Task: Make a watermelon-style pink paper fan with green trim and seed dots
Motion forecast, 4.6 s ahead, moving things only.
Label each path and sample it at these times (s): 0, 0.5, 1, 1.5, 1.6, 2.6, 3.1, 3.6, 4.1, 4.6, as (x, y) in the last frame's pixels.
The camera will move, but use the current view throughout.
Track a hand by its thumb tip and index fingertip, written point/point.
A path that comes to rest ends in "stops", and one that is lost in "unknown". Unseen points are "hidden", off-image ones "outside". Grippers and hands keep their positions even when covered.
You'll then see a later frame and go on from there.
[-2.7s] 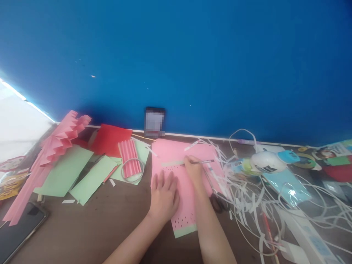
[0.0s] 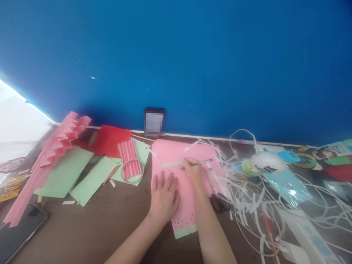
pen: (198, 163) (198, 163) (203, 164) (202, 163) (202, 163) (202, 163) (206, 165) (203, 176) (195, 163) (191, 163)
pink paper with green trim and seed dots: (181, 197) (181, 197) (181, 197) (181, 197) (181, 197) (181, 197) (184, 196) (179, 200) (176, 200) (174, 199)
left hand: (176, 190)/(178, 178) (176, 190)/(178, 177) (176, 190)/(178, 178) (176, 190)/(178, 177) (176, 190)/(178, 177) (176, 190)/(178, 177) (184, 196)/(178, 177) (189, 205)/(183, 184) (195, 209)/(191, 183) (196, 208)/(193, 183)
right hand: (186, 158)/(189, 166) (186, 158)/(190, 166) (191, 157)/(192, 165) (189, 157)/(192, 165) (189, 157)/(192, 165) (190, 156)/(192, 165) (208, 154)/(197, 153) (188, 162)/(187, 162) (179, 157)/(185, 166) (179, 158)/(184, 166)

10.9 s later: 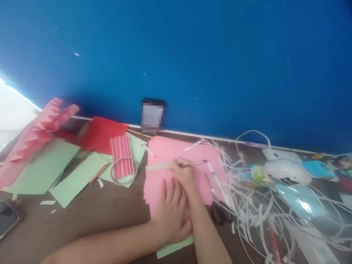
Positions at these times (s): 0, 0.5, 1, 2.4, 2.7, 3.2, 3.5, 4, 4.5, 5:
pen: (190, 164) (189, 165) (190, 165) (190, 165) (189, 164) (189, 165) (190, 164) (192, 174) (191, 165) (195, 164)

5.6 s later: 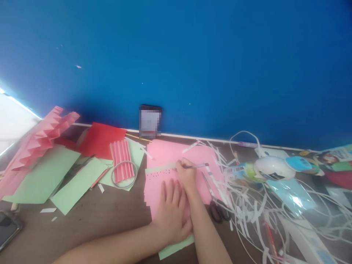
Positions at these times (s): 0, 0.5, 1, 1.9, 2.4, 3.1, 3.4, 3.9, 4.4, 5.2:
pen: (193, 166) (197, 165) (195, 166) (194, 166) (195, 166) (192, 166) (193, 166) (193, 166) (193, 166) (200, 168)

